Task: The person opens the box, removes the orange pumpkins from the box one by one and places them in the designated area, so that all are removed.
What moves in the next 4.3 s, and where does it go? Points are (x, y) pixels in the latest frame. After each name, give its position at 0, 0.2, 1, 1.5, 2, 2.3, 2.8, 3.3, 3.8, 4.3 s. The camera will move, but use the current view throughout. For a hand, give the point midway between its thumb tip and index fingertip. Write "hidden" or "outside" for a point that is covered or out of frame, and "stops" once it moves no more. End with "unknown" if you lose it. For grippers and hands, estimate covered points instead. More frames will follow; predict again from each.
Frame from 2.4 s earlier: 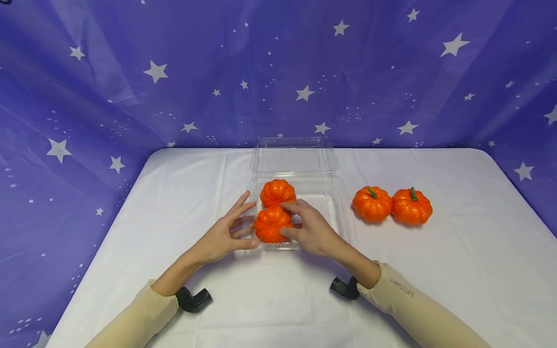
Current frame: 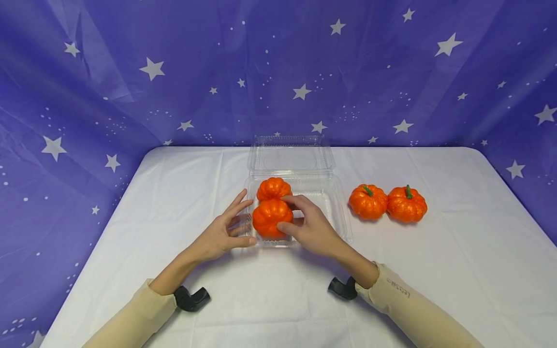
small orange pumpkin: (272, 219) (272, 218) (277, 209) (276, 209) (279, 208) (289, 207) (304, 205) (306, 214) (318, 221) (334, 223)
right hand: (277, 214) (276, 213) (280, 207) (279, 208) (283, 208) (292, 208) (307, 206) (313, 214) (324, 219) (339, 221)

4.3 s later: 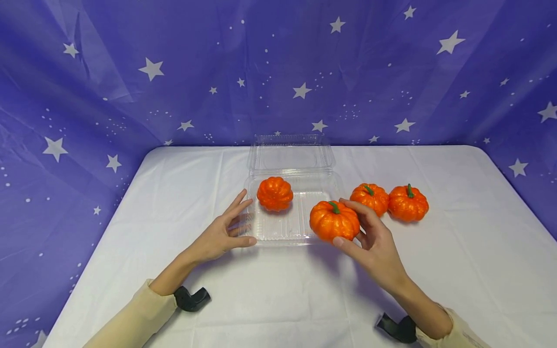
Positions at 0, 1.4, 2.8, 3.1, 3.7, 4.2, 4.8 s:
small orange pumpkin: (334, 222) (384, 230) (381, 239) stops
right hand: (339, 221) (385, 232) (379, 238) (378, 237) (379, 236) stops

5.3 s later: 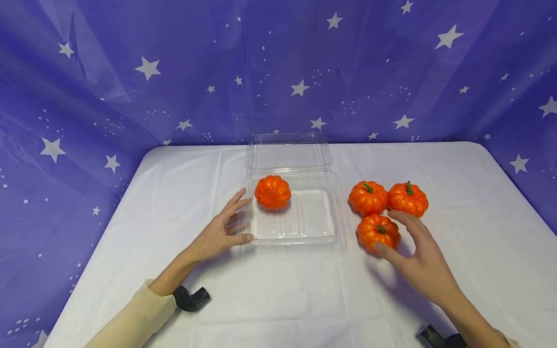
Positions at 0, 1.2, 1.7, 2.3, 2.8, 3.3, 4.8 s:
right hand: (379, 230) (298, 201) (284, 193) (272, 190) (273, 192) (274, 192) (277, 189)

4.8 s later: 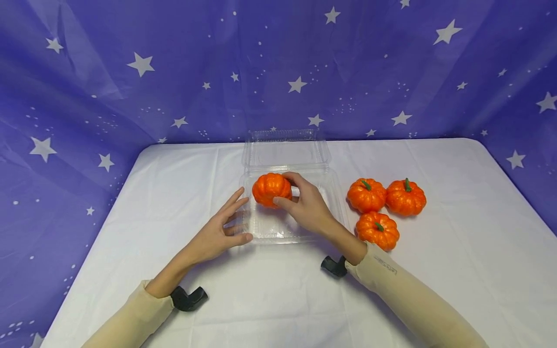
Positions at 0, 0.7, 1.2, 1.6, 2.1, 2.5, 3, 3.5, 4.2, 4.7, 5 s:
small orange pumpkin: (272, 190) (283, 196) (287, 201) (292, 202) (297, 206) (303, 210) (311, 212) (311, 215) (326, 212) (338, 211) (355, 211)
right hand: (275, 188) (286, 193) (289, 201) (295, 203) (300, 204) (305, 210) (314, 217) (316, 220) (327, 217) (339, 216) (355, 215)

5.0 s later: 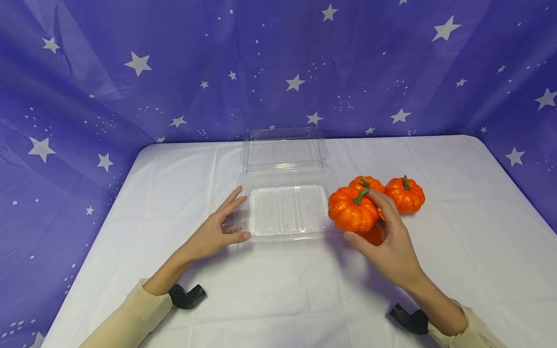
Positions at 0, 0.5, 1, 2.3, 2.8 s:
small orange pumpkin: (353, 210) (385, 209) (410, 217) (420, 229) (417, 231)
right hand: (353, 214) (388, 213) (412, 222) (419, 230) (416, 232)

